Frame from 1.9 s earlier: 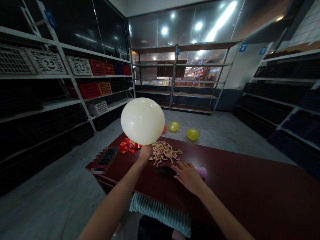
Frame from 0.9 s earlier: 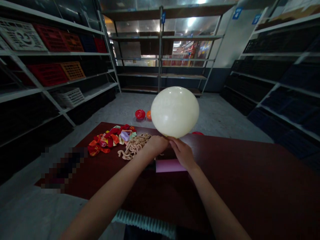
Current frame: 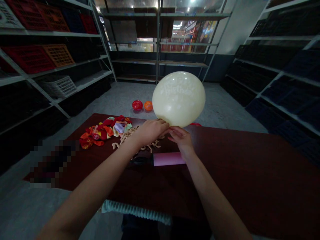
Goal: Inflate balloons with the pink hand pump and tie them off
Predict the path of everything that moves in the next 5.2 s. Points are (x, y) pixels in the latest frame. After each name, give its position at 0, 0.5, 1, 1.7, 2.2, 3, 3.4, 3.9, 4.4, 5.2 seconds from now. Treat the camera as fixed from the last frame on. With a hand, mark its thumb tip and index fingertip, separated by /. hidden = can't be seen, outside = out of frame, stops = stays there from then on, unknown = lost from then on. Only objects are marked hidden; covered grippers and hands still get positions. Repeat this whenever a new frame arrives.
cream inflated balloon: (179, 99) (177, 104) (175, 105) (176, 104) (174, 104) (169, 105) (170, 106) (168, 103) (156, 109) (158, 110)
beige balloon tie: hidden hidden (154, 125) (161, 110) (147, 101) (166, 125) (167, 125) (169, 126) (170, 125) (169, 122)
left hand: (170, 131)/(165, 130) (150, 138)/(154, 137) (155, 126)/(154, 126) (161, 115)/(161, 111) (149, 104)/(147, 104) (170, 128)/(171, 122) (168, 129)/(172, 119) (168, 126)/(171, 125) (167, 130)/(172, 126) (165, 124)/(168, 122)
right hand: (168, 131)/(168, 129) (169, 125)/(169, 123) (169, 126)/(169, 124) (169, 125)/(169, 124) (168, 126)/(169, 125) (165, 130)/(166, 127) (167, 130)/(168, 126) (167, 127)/(167, 126) (171, 121)/(168, 126) (180, 119)/(175, 120)

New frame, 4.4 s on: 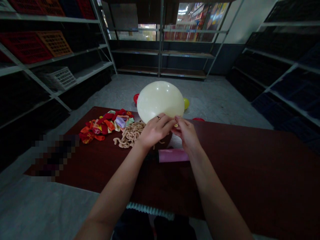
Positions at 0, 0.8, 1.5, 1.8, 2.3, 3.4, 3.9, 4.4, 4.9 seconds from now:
cream inflated balloon: (161, 103) (163, 103) (182, 106) (187, 107) (190, 91) (178, 91) (186, 83) (178, 96) (179, 97)
beige balloon tie: (175, 120) (174, 117) (176, 116) (162, 123) (171, 116) (180, 107) stops
left hand: (172, 125)/(178, 121) (170, 119)/(174, 117) (171, 112)/(170, 112) (160, 107)/(160, 106) (170, 115)/(172, 114) (177, 110)/(180, 106) (178, 112)/(178, 108) (178, 106)/(177, 108) (180, 103)/(179, 104)
right hand: (176, 116)/(173, 121) (187, 113)/(181, 115) (160, 130)/(157, 130) (166, 136)/(163, 141) (175, 118)/(165, 118) (178, 103)/(183, 114) (182, 105)/(187, 116) (181, 102)/(175, 105) (177, 112)/(169, 106)

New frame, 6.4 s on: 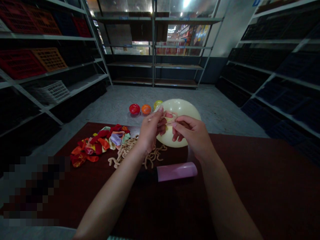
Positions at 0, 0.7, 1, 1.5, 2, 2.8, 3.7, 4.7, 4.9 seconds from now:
cream inflated balloon: (178, 119) (178, 110) (179, 107) (178, 105) (174, 107) (173, 107) (178, 93) (187, 89) (188, 90)
beige balloon tie: (170, 120) (177, 116) (177, 117) (177, 118) (175, 122) (173, 124) (169, 123) (165, 127) (169, 128)
left hand: (166, 108)/(168, 119) (178, 120)/(180, 124) (177, 120)/(177, 115) (177, 120)/(176, 117) (174, 120)/(174, 122) (172, 126)/(172, 125) (166, 118)/(166, 117) (166, 110)/(167, 115) (169, 113)/(170, 117)
right hand: (172, 123)/(172, 125) (180, 120)/(180, 121) (178, 119)/(177, 120) (178, 119)/(177, 120) (177, 122)/(175, 123) (176, 124)/(172, 127) (172, 124)/(171, 130) (168, 122)/(166, 123) (174, 120)/(171, 125)

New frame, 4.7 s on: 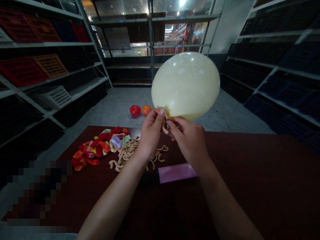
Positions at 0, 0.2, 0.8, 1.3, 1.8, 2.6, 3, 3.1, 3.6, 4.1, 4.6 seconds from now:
cream inflated balloon: (186, 87) (186, 89) (176, 89) (179, 94) (184, 75) (188, 80) (182, 81) (183, 80) (177, 79) (182, 77) (179, 77)
beige balloon tie: (165, 127) (168, 128) (167, 120) (157, 122) (169, 118) (170, 118) (164, 120) (164, 120) (165, 121) (152, 115) (153, 113)
left hand: (164, 110)/(166, 115) (168, 113)/(169, 116) (168, 111)/(164, 116) (155, 108)/(155, 113) (166, 110)/(165, 112) (171, 114)/(167, 111) (161, 115)/(159, 113) (161, 113)/(160, 111) (161, 108)/(158, 113) (151, 106)/(147, 114) (153, 106)/(150, 112)
right hand: (168, 122)/(166, 123) (173, 120)/(171, 125) (170, 121)/(167, 127) (164, 128)/(163, 134) (177, 118)/(172, 120) (178, 115)/(175, 119) (177, 115)/(173, 120) (177, 115)/(174, 120) (175, 119)/(171, 125) (167, 127)/(164, 134) (169, 124)/(166, 126)

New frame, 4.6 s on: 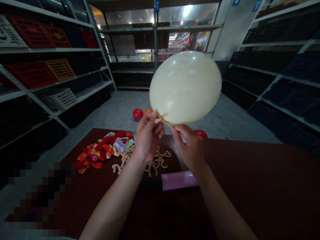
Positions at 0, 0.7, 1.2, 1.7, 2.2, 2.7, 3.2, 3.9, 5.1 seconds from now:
cream inflated balloon: (186, 88) (170, 96) (162, 132) hidden hidden hidden hidden hidden hidden
pink hand pump: (176, 181) (176, 181) (176, 181) (171, 183) (175, 189) (182, 215) (185, 220) (192, 238) outside
lavender balloon: (120, 146) (120, 146) (120, 146) (120, 146) (120, 141) (153, 163) (174, 177) (176, 214) (142, 176)
beige balloon tie: (159, 120) (170, 111) hidden hidden hidden hidden hidden hidden hidden
left hand: (159, 114)/(156, 119) (172, 113)/(172, 109) (148, 123)/(150, 121) (112, 153)/(118, 143) (119, 140)/(119, 139) (145, 155)/(146, 158) (162, 178)/(163, 174) (175, 206)/(184, 222) (154, 178)/(155, 169)
right hand: (174, 131)/(170, 133) (215, 118)/(208, 119) (201, 145)/(195, 145) (173, 188)/(167, 170) (176, 193)/(174, 179) (189, 212)/(181, 188) (188, 210)/(177, 197) (197, 229)/(177, 209) outside

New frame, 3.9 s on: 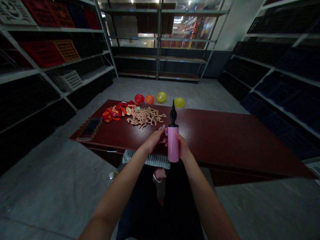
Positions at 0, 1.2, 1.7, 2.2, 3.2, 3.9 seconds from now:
pink hand pump: (173, 141) (175, 157) (178, 156) (175, 158) (170, 132) (167, 129)
lavender balloon: (166, 131) (148, 116) (153, 119) (146, 122) (107, 110) (128, 114)
left hand: (165, 126)/(170, 136) (155, 116)/(156, 113) (159, 121)/(162, 117) (152, 113)/(156, 122) (118, 103)/(123, 110) (142, 110)/(145, 119)
right hand: (175, 134)/(167, 133) (172, 145)/(164, 148) (176, 143)/(164, 146) (169, 145)/(164, 151) (172, 136)/(174, 132) (166, 134)/(170, 127)

